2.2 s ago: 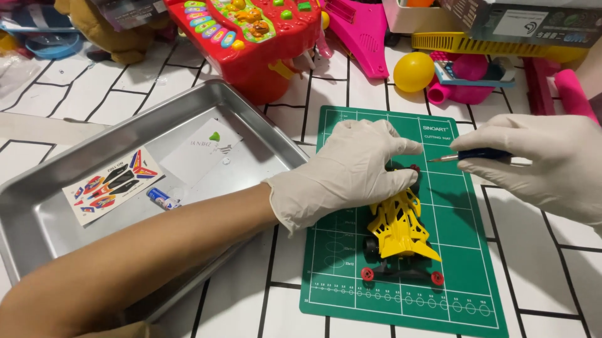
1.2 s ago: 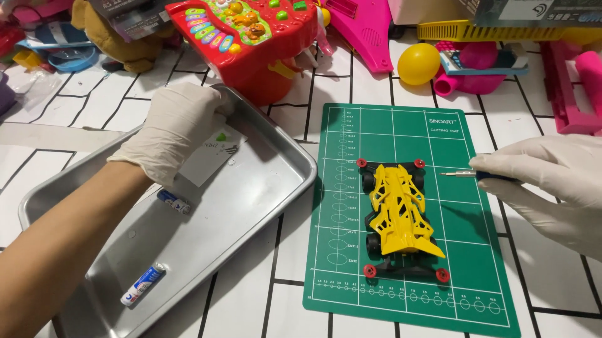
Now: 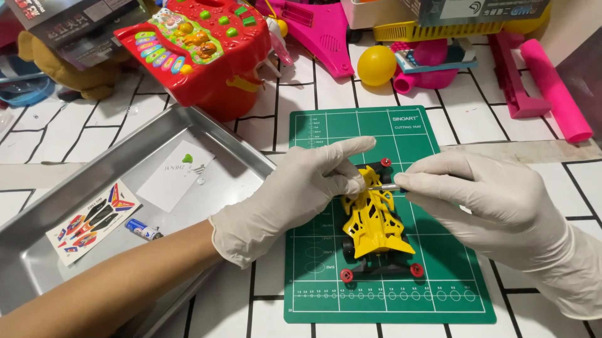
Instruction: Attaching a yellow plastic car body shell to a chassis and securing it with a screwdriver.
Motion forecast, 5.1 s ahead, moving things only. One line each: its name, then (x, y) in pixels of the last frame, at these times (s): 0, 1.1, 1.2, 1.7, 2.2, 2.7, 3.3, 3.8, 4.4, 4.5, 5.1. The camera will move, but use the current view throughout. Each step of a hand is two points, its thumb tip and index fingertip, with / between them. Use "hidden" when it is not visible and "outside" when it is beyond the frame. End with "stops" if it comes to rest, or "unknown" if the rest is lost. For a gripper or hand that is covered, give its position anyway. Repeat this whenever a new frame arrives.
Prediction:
blue-handled screwdriver: (404, 187) (381, 160) (376, 139) (348, 115) (348, 117) (333, 137) stops
left hand: (353, 184)/(371, 141) (345, 164)/(363, 119) (334, 153)/(347, 102) (323, 147)/(333, 96) (304, 145)/(327, 121) (316, 176)/(332, 162) (324, 171)/(332, 158) (327, 168)/(329, 165) (325, 170)/(326, 168) (326, 171)/(318, 166) (325, 170)/(326, 168)
right hand: (413, 190)/(398, 179) (368, 166)/(365, 146) (377, 151)/(362, 128) (335, 134)/(332, 88) (341, 130)/(330, 94) (333, 148)/(314, 115) (332, 148)/(315, 118) (330, 146)/(314, 118) (330, 147)/(315, 123) (334, 145)/(313, 117) (334, 144)/(316, 121)

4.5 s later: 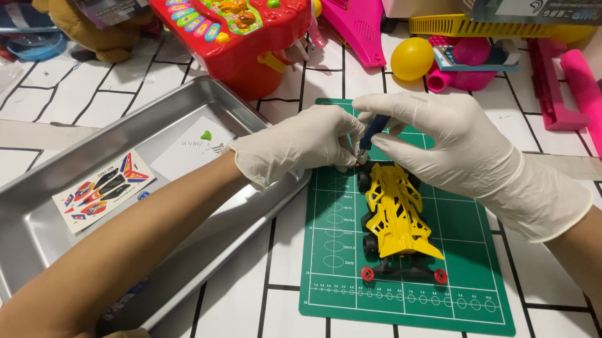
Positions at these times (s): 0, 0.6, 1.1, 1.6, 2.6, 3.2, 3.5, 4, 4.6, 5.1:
blue-handled screwdriver: (373, 130) (373, 133) (371, 133) (374, 139) (370, 156) hidden hidden hidden (368, 162) (453, 152)
left hand: (353, 164)/(346, 158) (352, 163)/(354, 161) (352, 166)/(350, 162) (349, 168)/(351, 164) (351, 167)/(358, 162) (353, 166)/(354, 160) (350, 166)/(354, 161) (350, 169)/(358, 163) (351, 166)/(357, 164) (320, 142)/(330, 146)
right hand: (375, 138)/(358, 105) (374, 136)/(361, 110) (369, 141)/(358, 106) (370, 148)/(357, 112) (370, 163)/(363, 148) (378, 159)/(355, 145) (369, 165)/(361, 141) (383, 163)/(361, 150) (380, 158)/(391, 154) (448, 165)/(442, 140)

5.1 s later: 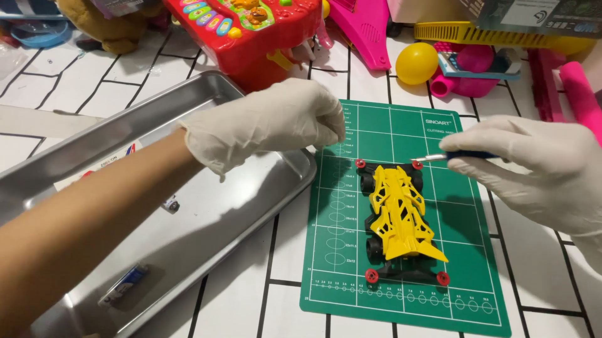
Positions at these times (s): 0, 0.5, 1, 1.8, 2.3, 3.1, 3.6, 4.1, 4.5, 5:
blue-handled screwdriver: (458, 155) (485, 177) (487, 177) (480, 191) (452, 211) (432, 214) (432, 217) (461, 228) (462, 230) (470, 221)
left hand: (327, 141)/(336, 145) (155, 171)/(167, 176) (165, 196)/(179, 185) (240, 174)/(277, 134) (390, 209)/(435, 159) (388, 207)/(422, 161) stops
right hand: (453, 167)/(448, 143) (491, 184)/(478, 161) (491, 184)/(478, 159) (492, 208)/(476, 179) (478, 229)/(452, 205) (451, 226)/(440, 215) (456, 233)/(437, 220) (462, 238)/(435, 223) (459, 243)/(433, 224) (452, 231)/(441, 217)

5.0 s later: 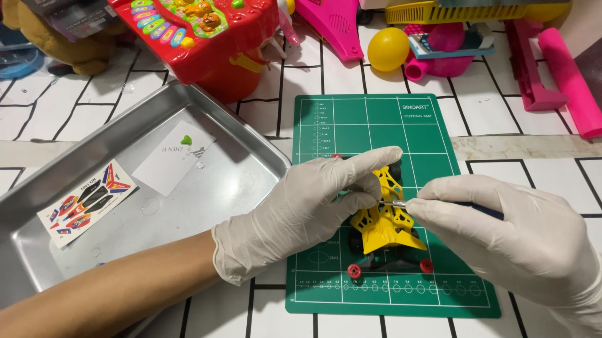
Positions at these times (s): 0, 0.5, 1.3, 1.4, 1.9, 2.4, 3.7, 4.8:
blue-handled screwdriver: (442, 206) (416, 203) (465, 205) (467, 205) (437, 241) (383, 261) (372, 266) (358, 272)
yellow toy car with black chassis: (385, 217) (385, 217) (385, 217) (385, 217) (385, 217) (378, 206) stops
left hand: (364, 198)/(393, 154) (370, 192)/(398, 143) (373, 192)/(398, 142) (363, 191)/(397, 140) (333, 233)/(335, 237) (337, 281)/(349, 263) (349, 284)/(356, 271) (346, 284)/(354, 272)
right hand: (427, 218)/(413, 204) (431, 209)/(428, 200) (449, 227)/(472, 163) (451, 224)/(469, 160) (433, 257)/(439, 202) (393, 272)/(377, 236) (381, 282)/(369, 248) (386, 307)/(361, 264)

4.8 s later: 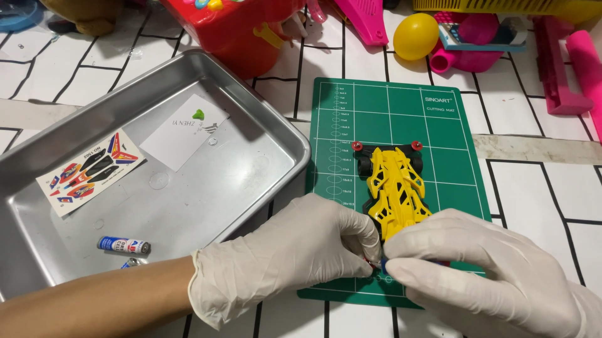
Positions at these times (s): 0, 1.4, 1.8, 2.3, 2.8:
right hand: (412, 303)/(396, 258) (407, 317)/(391, 275) outside/(392, 284) (407, 319)/(389, 274) (422, 301)/(408, 259)

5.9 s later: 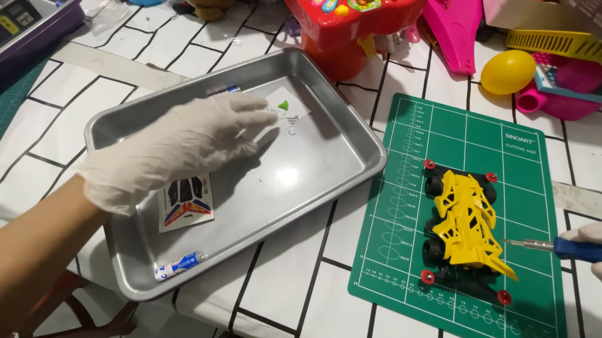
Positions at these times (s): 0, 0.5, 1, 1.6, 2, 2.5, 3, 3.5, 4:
blue-handled screwdriver: (568, 249) (567, 250) (565, 250) outside outside (582, 255) (589, 252) outside outside
white card with green logo: (279, 109) (264, 101) stops
left hand: (248, 152)/(280, 121) (296, 173)/(310, 170) (310, 111)/(320, 99) (479, 187)/(525, 158) (508, 211)/(541, 178) (523, 192)/(542, 158) (523, 199)/(545, 166) (530, 191)/(552, 158) (523, 192)/(554, 157)

